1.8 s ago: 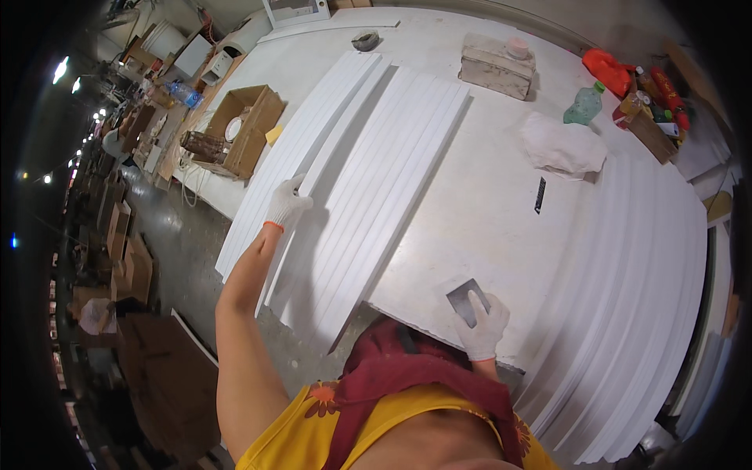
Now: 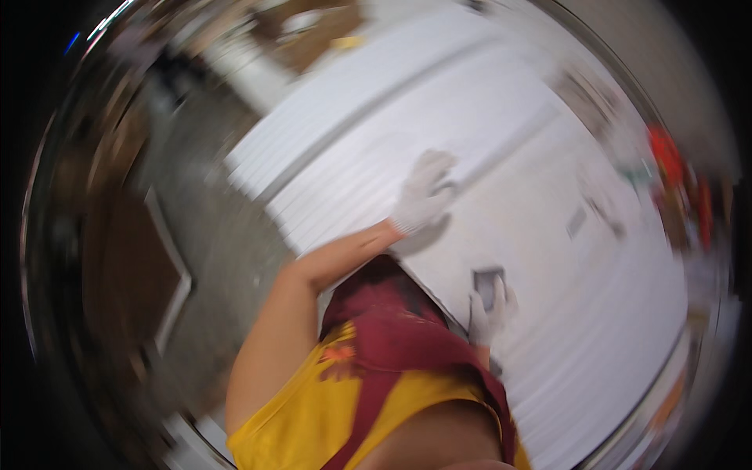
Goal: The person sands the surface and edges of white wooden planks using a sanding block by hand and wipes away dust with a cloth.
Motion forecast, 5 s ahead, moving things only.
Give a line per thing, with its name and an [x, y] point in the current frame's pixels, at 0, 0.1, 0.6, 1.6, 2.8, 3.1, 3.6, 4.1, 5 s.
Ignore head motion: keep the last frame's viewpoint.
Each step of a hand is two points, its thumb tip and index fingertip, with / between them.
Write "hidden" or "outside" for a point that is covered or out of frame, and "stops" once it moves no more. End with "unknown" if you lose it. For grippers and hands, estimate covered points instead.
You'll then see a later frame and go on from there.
long white wooden plank: hidden hidden hidden [541, 321] [451, 288] [459, 296] [461, 299] [454, 288] [438, 302]
gray sanding block: [489, 287] [486, 276] [534, 398] [541, 400] [574, 361] stops
black utility knife blade: [576, 222] [576, 222] [576, 222] [576, 222] [576, 222] [576, 222] [568, 202] [568, 218] [567, 248]
left hand: [448, 186]/[449, 158] [454, 224]/[456, 198] [474, 343]/[482, 338] [473, 387]/[483, 363] [307, 350]/[329, 338] [309, 359]/[330, 349] [312, 361]/[332, 352] [308, 355]/[327, 350] [307, 359]/[325, 351]
right hand: [474, 295]/[498, 280] [473, 290]/[500, 275] [522, 396]/[538, 387] [529, 406]/[545, 391] [564, 300]/[585, 290] [569, 213]/[571, 212] [560, 200]/[562, 197] [504, 280]/[503, 270] [565, 253]/[567, 243]

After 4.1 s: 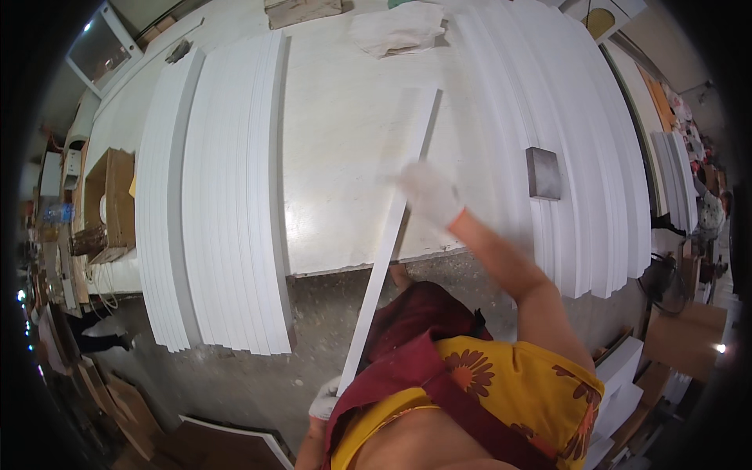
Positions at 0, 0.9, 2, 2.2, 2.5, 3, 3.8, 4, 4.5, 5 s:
long white wooden plank: [390, 233] [390, 256] [375, 265] [374, 271] [374, 271] [380, 254] [401, 229] stops
black utility knife blade: [400, 79] [426, 97] [364, 307] [353, 345] [377, 282] [409, 179] [441, 72] [434, 84] [441, 70] [424, 116]
left hand: [344, 399]/[356, 380] [348, 403]/[356, 382] [345, 334]/[359, 323] [341, 335]/[358, 323] [342, 362]/[349, 334] [337, 388]/[330, 364] [316, 388]/[334, 372] [318, 385]/[332, 371] stops
right hand: [409, 184]/[399, 178] [435, 106]/[429, 97] [360, 367]/[346, 371] [368, 337]/[356, 335] [390, 286]/[385, 277] [379, 268]/[363, 266] [450, 75]/[447, 69] [441, 91]/[435, 85] [448, 76]/[446, 71] [449, 96]/[441, 91]

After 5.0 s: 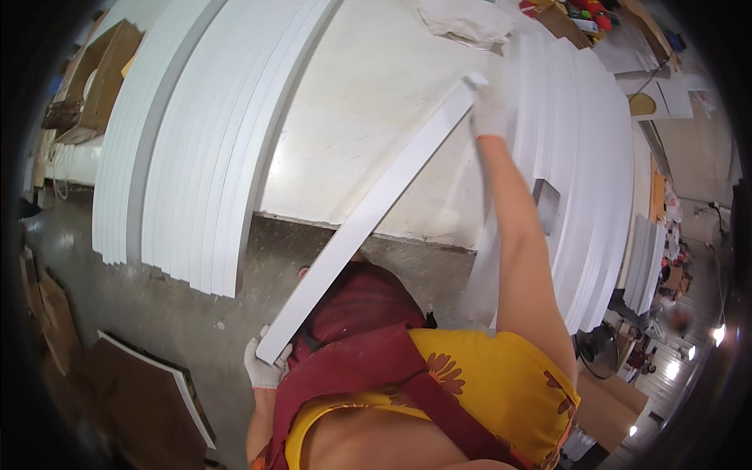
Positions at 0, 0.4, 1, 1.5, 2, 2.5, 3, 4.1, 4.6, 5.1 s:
long white wooden plank: [376, 206] [365, 217] [358, 224] [347, 238] [345, 238] [343, 237] [346, 239] [365, 219] stops
black utility knife blade: [447, 104] [413, 143] [370, 201] [349, 230] [334, 248] [327, 252] [332, 260] [491, 89] [460, 97] [496, 77]
left hand: [250, 338]/[265, 327] [255, 334]/[272, 319] [267, 305]/[290, 289] [267, 297]/[298, 282] [274, 290]/[299, 275] [276, 288]/[301, 271] [280, 294]/[313, 285] [254, 368]/[270, 351] [255, 368]/[267, 342] [257, 367]/[270, 343]
right hand: [475, 97]/[470, 89] [421, 152]/[408, 138] [369, 214]/[365, 207] [345, 243]/[341, 234] [332, 261]/[327, 252] [329, 267]/[324, 255] [341, 276]/[336, 261] [492, 91]/[493, 87] [467, 110]/[463, 101] [492, 84]/[492, 79]

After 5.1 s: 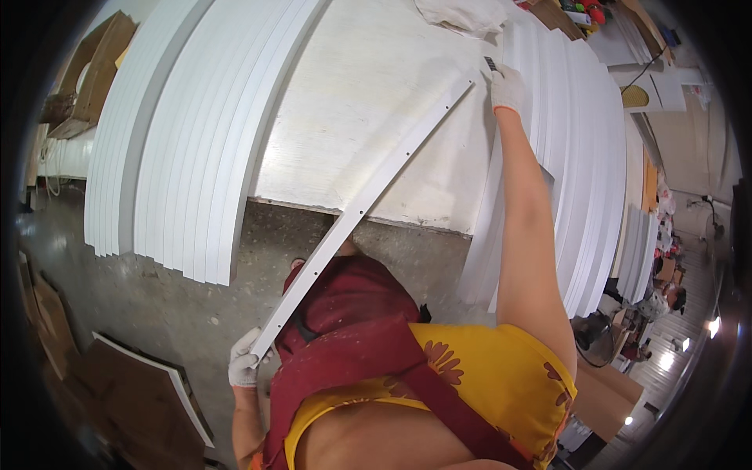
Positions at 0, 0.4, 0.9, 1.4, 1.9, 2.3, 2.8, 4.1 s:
long white wooden plank: [362, 202] [362, 205] [362, 202] [359, 208] [355, 208] [352, 209] [357, 209] [344, 214]
black utility knife blade: [491, 66] [457, 79] [474, 71] [445, 100] [407, 141] hidden hidden hidden
left hand: [253, 358]/[266, 334] [256, 357]/[269, 340] [253, 358]/[268, 337] [257, 357]/[268, 331] [272, 332]/[281, 302] [275, 327]/[284, 296] [284, 303]/[300, 276] [255, 338]/[264, 314]
right hand: [487, 73]/[487, 68] [463, 93]/[456, 80] [475, 80]/[473, 71] [346, 249]/[332, 244] [411, 150]/[405, 136] [341, 254]/[331, 246] [316, 295]/[303, 294] [304, 277]/[296, 272]

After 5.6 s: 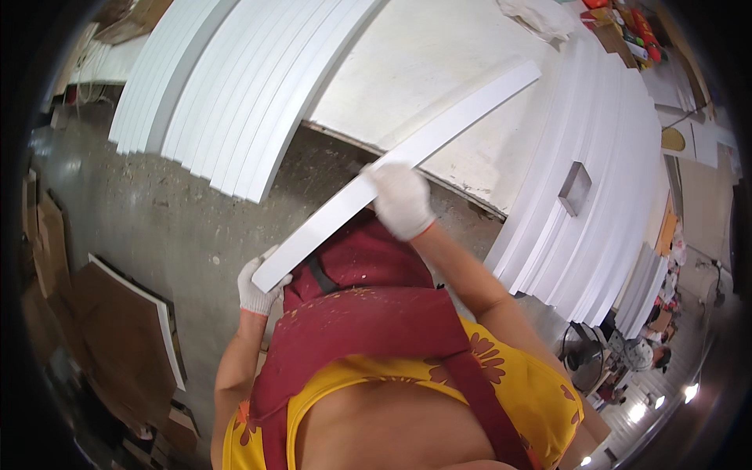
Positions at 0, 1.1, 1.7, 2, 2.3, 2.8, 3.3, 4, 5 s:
long white wooden plank: [396, 162] [401, 164] [400, 162] [399, 160] [401, 162] [403, 158] [416, 134] [394, 143] [389, 145]
black utility knife blade: hidden [358, 188] [362, 185] [365, 183] [351, 193] [330, 210] [310, 225] [534, 66] [513, 41]
left hand: [255, 259]/[278, 246] [286, 211]/[337, 201] [283, 210]/[336, 198] [281, 210]/[334, 196] [277, 212]/[335, 198] [270, 210]/[327, 196] [281, 229]/[301, 224] [243, 272]/[260, 264] [254, 284]/[277, 282]
right hand: [382, 186]/[366, 170] [367, 189]/[364, 183] [341, 237]/[323, 233] [379, 185]/[369, 173] [311, 258]/[297, 251] [324, 256]/[314, 252] [324, 231]/[318, 224] [532, 69]/[533, 67] [520, 36]/[519, 29]

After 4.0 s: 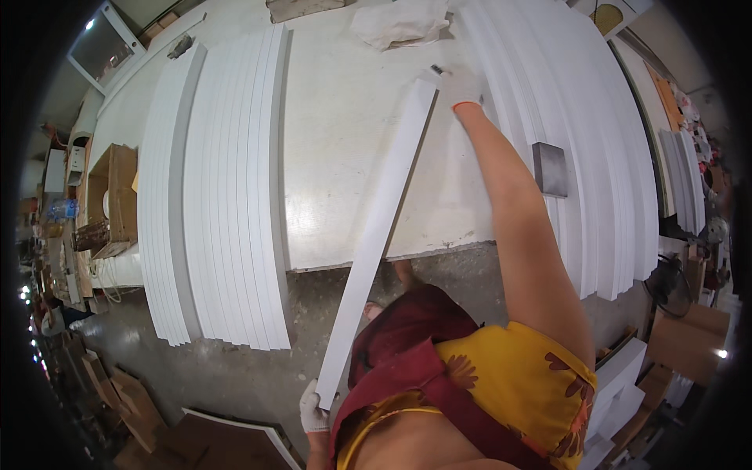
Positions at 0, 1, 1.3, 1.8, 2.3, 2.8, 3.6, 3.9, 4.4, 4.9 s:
long white wooden plank: [376, 229] [372, 235] [372, 242] [370, 249] [369, 239] [373, 243] [374, 255] [375, 261] [376, 260] [360, 281]
gray sanding block: [550, 169] [550, 169] [550, 169] [544, 162] [342, 295] [396, 69] [388, 83] [340, 322] [333, 370] [333, 358]
black utility knife blade: [438, 72] [403, 68] [399, 71] [399, 71] [399, 71] [399, 71] [399, 71] [399, 71] [399, 71] hidden
left hand: [312, 394]/[324, 381] [322, 401]/[342, 391] [325, 397]/[342, 387] [325, 390]/[340, 372] [329, 393]/[343, 374] [328, 397]/[341, 384] [331, 398]/[347, 388] [334, 394]/[347, 380] [313, 358]/[347, 339] [312, 358]/[338, 340]
right hand: [441, 75]/[441, 71] [405, 57]/[401, 49] [477, 142]/[490, 116] [535, 170]/[556, 148] [357, 302]/[340, 292] [394, 81]/[389, 62] [394, 91]/[383, 79] [359, 335]/[340, 337] [350, 376]/[338, 375] [351, 359]/[336, 361]

